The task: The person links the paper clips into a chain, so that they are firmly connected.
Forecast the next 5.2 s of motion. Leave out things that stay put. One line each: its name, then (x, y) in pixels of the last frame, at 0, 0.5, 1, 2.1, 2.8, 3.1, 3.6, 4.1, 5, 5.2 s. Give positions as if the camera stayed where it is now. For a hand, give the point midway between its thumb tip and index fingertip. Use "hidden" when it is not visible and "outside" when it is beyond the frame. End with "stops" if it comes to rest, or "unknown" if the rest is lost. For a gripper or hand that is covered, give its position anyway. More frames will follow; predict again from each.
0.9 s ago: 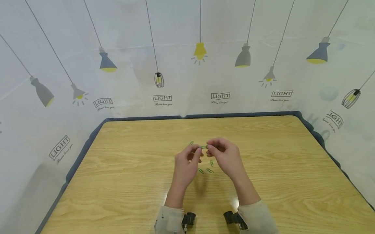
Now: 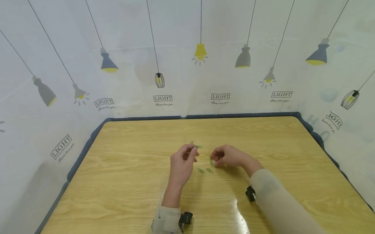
green paper clip: (212, 164) (211, 163) (212, 163) (204, 149) (203, 150) (203, 150) (204, 152) (205, 151) (208, 147) (207, 148)
left hand: (198, 147) (199, 148) (198, 148) (199, 148) (201, 148) (200, 149) (201, 149) (202, 149) (204, 149) (206, 148)
right hand: (212, 159) (210, 160) (212, 160) (206, 146) (204, 148) (205, 147) (205, 148) (206, 148) stops

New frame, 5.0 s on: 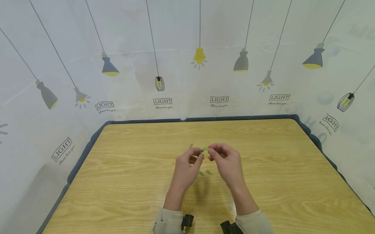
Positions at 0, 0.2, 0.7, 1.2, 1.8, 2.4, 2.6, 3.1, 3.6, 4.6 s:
green paper clip: (209, 172) (209, 172) (209, 172) (209, 172) (209, 172) (209, 172) (209, 172) (209, 173) (208, 174) (207, 151)
right hand: (209, 148) (207, 148) (205, 147) (206, 147) (209, 159) (207, 167) (208, 167) (208, 170) (208, 171) (207, 146)

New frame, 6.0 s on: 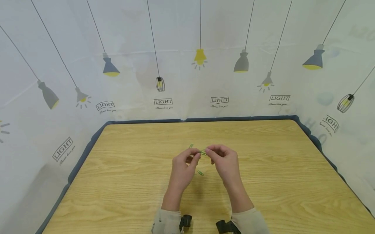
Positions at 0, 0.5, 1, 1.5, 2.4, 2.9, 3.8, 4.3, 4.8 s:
green paper clip chain: (202, 152) (201, 152) (201, 152) (202, 151) (199, 152) (200, 152) (199, 152) (191, 162) (189, 165)
green paper clip: (204, 153) (204, 153) (207, 152) (207, 149) (202, 150) (203, 151) (202, 151) (194, 150) (194, 150)
left hand: (201, 152) (201, 151) (199, 150) (200, 152) (201, 151) (201, 152) (199, 152) (193, 150) (191, 150)
right hand: (206, 148) (206, 148) (208, 148) (209, 147) (204, 149) (205, 149) (204, 148) (200, 152) (199, 167)

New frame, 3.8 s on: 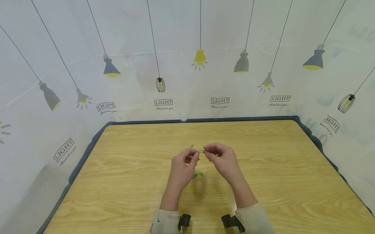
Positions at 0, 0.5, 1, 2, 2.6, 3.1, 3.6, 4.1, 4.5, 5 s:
green paper clip chain: (199, 152) (192, 163) (190, 165) (187, 164) (185, 166) (187, 167) (189, 165) (189, 164) (191, 160) (190, 159)
green paper clip: (202, 151) (194, 151) (194, 150) hidden hidden hidden hidden hidden hidden hidden
green paper clip: (201, 174) (201, 174) (201, 174) (200, 174) (200, 169) (201, 145) (200, 148) (201, 148) (201, 146) (200, 145)
left hand: (199, 152) (194, 151) (192, 151) (189, 149) (189, 147) (192, 148) (194, 150) (194, 148) (195, 146) (196, 146)
right hand: (204, 148) (201, 152) (199, 167) (200, 171) (201, 166) (202, 144) stops

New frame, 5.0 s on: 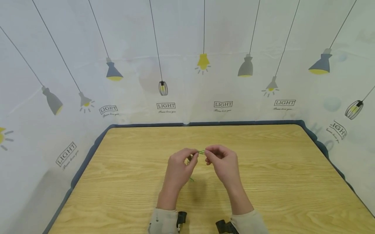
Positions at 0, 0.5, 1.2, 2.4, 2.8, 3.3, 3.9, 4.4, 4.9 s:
green paper clip chain: (193, 165) (193, 165) (200, 151) (202, 153) (192, 162) (181, 165) (177, 169) (180, 170) (183, 170)
green paper clip: (203, 152) (205, 153) (216, 148) (212, 145) (194, 148) (185, 150) (182, 150) (185, 152) hidden
left hand: (199, 152) (199, 152) (199, 151) (198, 158) (197, 157) (185, 150) (182, 150) (185, 152) (190, 151)
right hand: (205, 149) (207, 150) (218, 147) (213, 144) (196, 146) (187, 147) (193, 142) (195, 151) (199, 146)

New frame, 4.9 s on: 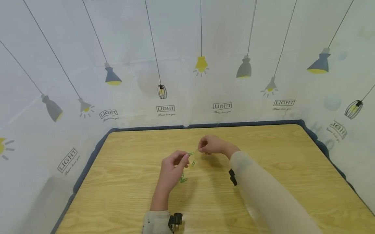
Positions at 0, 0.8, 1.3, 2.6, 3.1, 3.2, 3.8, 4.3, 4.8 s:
green paper clip: (197, 151) (190, 148) (191, 149) (188, 149) (186, 149) stops
right hand: (199, 148) (192, 145) (194, 146) (193, 142) (194, 146) (194, 149) (193, 159) (195, 161) (198, 164)

